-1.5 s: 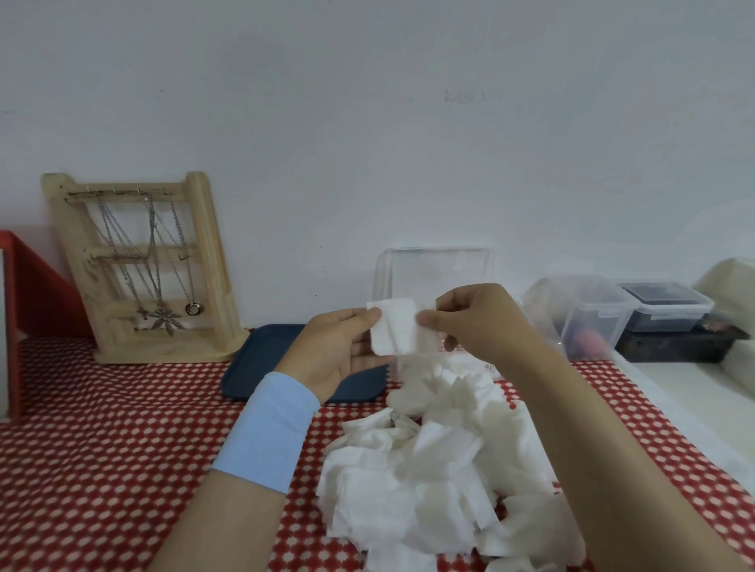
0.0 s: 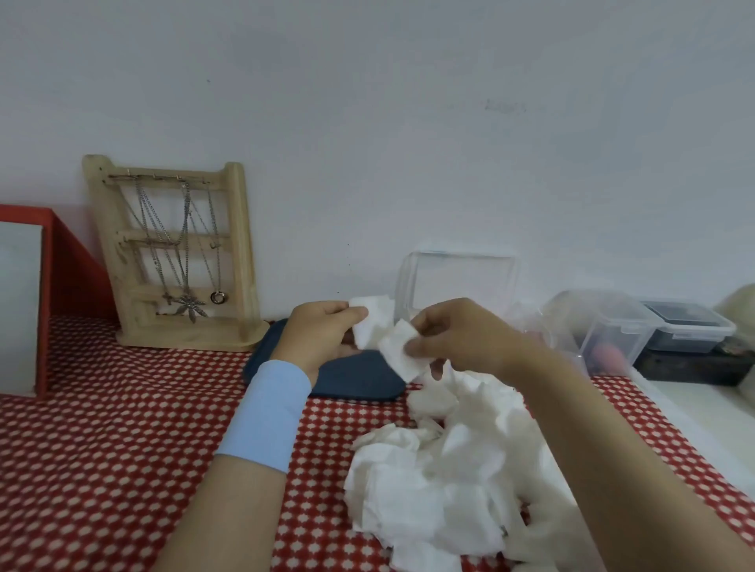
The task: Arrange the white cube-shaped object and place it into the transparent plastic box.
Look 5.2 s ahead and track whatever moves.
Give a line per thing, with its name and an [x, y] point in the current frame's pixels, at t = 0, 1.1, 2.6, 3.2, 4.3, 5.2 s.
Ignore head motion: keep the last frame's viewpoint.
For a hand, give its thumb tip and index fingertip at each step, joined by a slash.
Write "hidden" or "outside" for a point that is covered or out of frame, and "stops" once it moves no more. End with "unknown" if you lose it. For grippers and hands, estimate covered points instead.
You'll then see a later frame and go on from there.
stack of white cotton pads: [374, 322] [427, 334] [424, 339] [432, 321] [421, 326] [428, 322]
left hand: [365, 312]/[369, 311] [411, 322]/[425, 321] [407, 336]/[411, 326] [418, 320]/[429, 323] [413, 319]/[429, 324] [415, 323]/[422, 324]
right hand: [409, 349]/[408, 350] [430, 331]/[444, 336] [435, 336]/[427, 343] [430, 314]/[444, 323] [415, 324]/[421, 316] [409, 334]/[417, 323]

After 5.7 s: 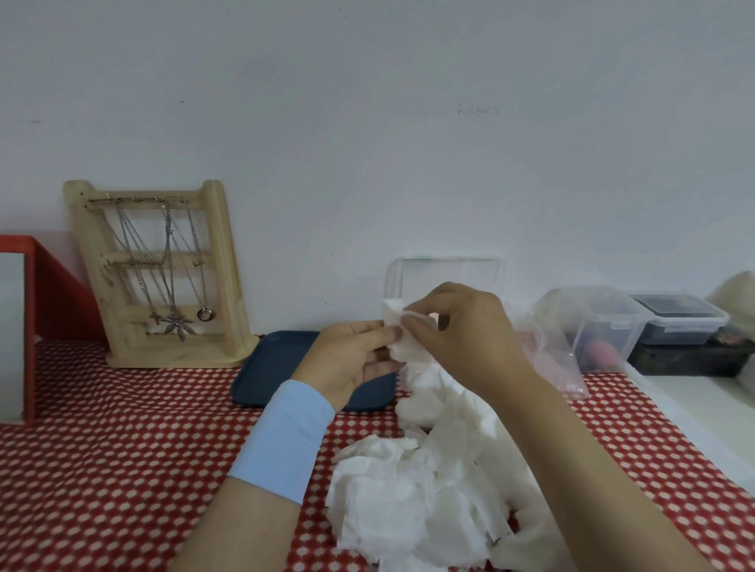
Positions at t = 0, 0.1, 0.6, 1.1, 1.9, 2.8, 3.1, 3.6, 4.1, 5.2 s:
stack of white cotton pads: [406, 330] [400, 326] [401, 314] [397, 328] [417, 352] [413, 323] [411, 317] [421, 317] [461, 313] [441, 334]
left hand: [398, 333]/[408, 329] [394, 330]/[407, 326] [389, 319]/[405, 318] [376, 310]/[387, 317] [400, 328]/[413, 338] [395, 332]/[407, 317] [393, 330]/[400, 317] [414, 315]/[415, 305] [441, 316]/[442, 300] [433, 325]/[438, 309]
right hand: [405, 313]/[401, 314] [396, 323]/[392, 322] [399, 319]/[398, 330] [421, 305]/[411, 331] [417, 335]/[410, 303] [419, 319]/[436, 324] [421, 309]/[438, 322] [426, 318]/[421, 322] [495, 320]/[487, 313] [474, 321]/[461, 326]

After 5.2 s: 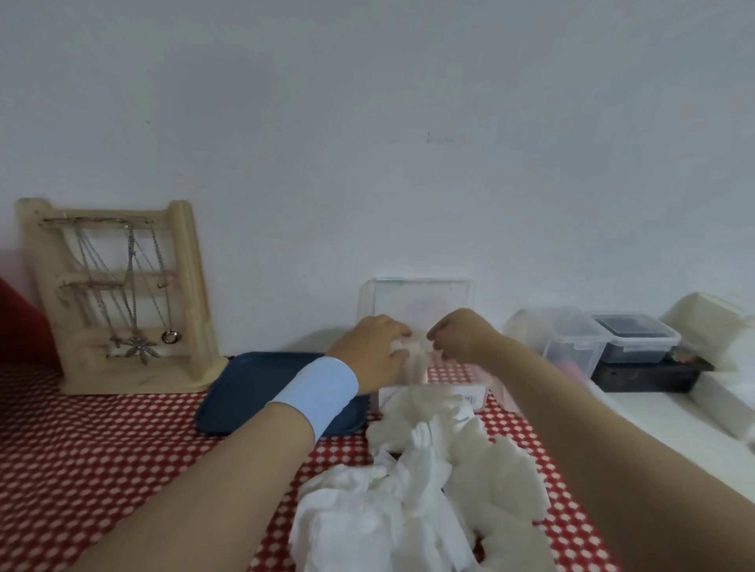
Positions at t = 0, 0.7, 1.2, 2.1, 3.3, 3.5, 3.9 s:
stack of white cotton pads: hidden [414, 450] [443, 376] [397, 354] [318, 350] [328, 354] [336, 359]
left hand: [404, 347]/[410, 331] [406, 523]/[396, 456] [442, 382]/[432, 371] [373, 344]/[387, 350] [316, 351]/[317, 344] [328, 355]/[326, 344] [333, 351]/[339, 349]
right hand: [445, 341]/[433, 346] [448, 428]/[420, 413] [448, 369]/[440, 369] [404, 342]/[409, 346] [380, 438]/[366, 417] [381, 450]/[369, 409] [377, 355]/[381, 358]

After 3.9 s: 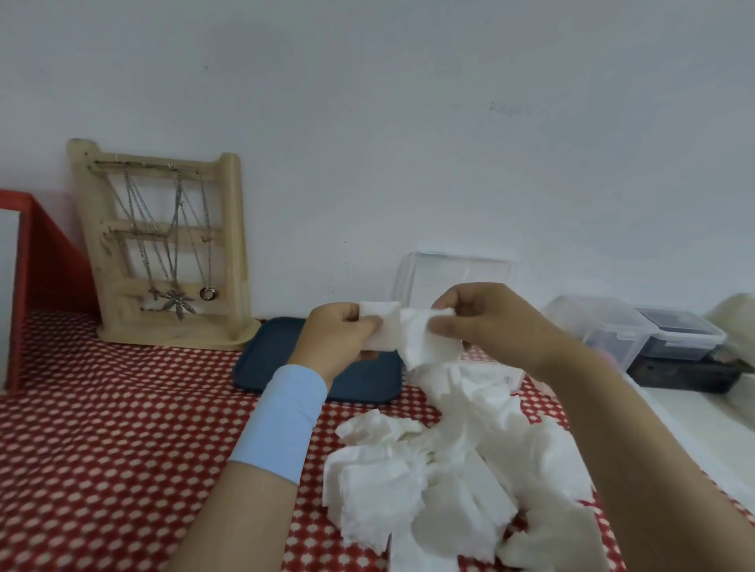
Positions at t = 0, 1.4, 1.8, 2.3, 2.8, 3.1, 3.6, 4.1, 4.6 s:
stack of white cotton pads: [381, 326] [441, 343] [423, 334] [411, 332] [442, 341] [443, 341] [447, 335] [442, 329] [428, 339]
left hand: [378, 318]/[385, 316] [430, 358]/[430, 332] [403, 321]/[410, 323] [392, 317]/[398, 319] [415, 327]/[429, 332] [413, 323]/[429, 333] [415, 321]/[429, 328] [412, 336]/[425, 327] [408, 338]/[413, 331]
right hand: [428, 323]/[432, 326] [431, 317]/[433, 332] [458, 405]/[464, 405] [446, 348]/[437, 354] [441, 324]/[435, 320] [431, 329]/[432, 315] [432, 358]/[416, 330] [421, 347]/[424, 321] [469, 282]/[457, 281]

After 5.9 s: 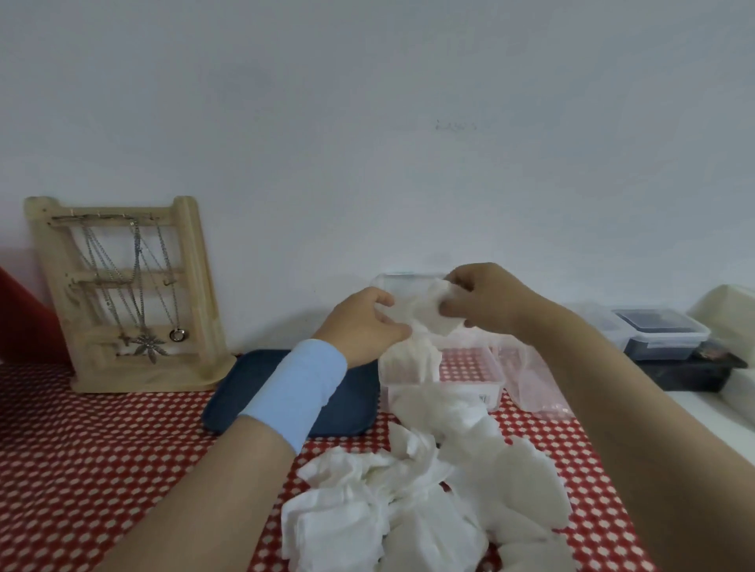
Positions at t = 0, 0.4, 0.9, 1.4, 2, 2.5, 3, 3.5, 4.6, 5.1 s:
stack of white cotton pads: [419, 311] [440, 355] [432, 357] [437, 358] [431, 370] stops
stack of white cotton pads: hidden hidden hidden hidden [343, 463] [342, 450] [377, 414] [377, 383] [385, 361] [391, 373]
left hand: [411, 326]/[400, 301] [430, 358]/[439, 345] [417, 363]/[425, 336] [436, 363]/[430, 333] [394, 367]/[403, 360] [335, 452]/[338, 455] [367, 378]/[372, 387] [374, 368]/[381, 370] [369, 350]/[378, 356] [376, 359]/[390, 371]
right hand: [444, 308]/[440, 301] [464, 348]/[473, 336] [446, 356]/[459, 348] [446, 351]/[446, 363] [432, 353]/[410, 354] [348, 437]/[339, 436] [386, 406]/[388, 410] [379, 357]/[383, 365] [391, 356]/[398, 362] [382, 367]/[395, 353]

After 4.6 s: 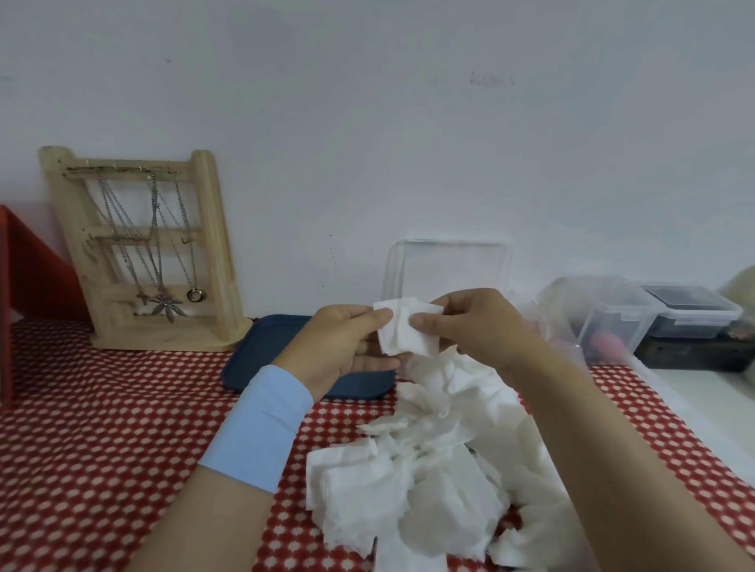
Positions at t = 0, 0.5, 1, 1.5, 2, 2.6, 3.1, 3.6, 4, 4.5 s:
stack of white cotton pads: [407, 327] [413, 338] [387, 331] [398, 333] [398, 326] [373, 308] [388, 314] [375, 311] [371, 305] [379, 304]
left hand: [392, 314]/[401, 321] [400, 322]/[413, 335] [385, 340]/[389, 328] [393, 323]/[404, 328] [403, 333]/[405, 320] [375, 313]/[381, 309] [391, 307]/[402, 309] [395, 316]/[401, 310] [389, 311]/[394, 303] [401, 314]/[404, 302]
right hand: [416, 320]/[421, 327] [406, 331]/[419, 318] [455, 400]/[448, 384] [436, 317]/[442, 345] [424, 337]/[420, 328] [429, 313]/[434, 326] [432, 339]/[418, 309] [427, 281]/[434, 306] [408, 312]/[422, 326] [426, 289]/[419, 321]

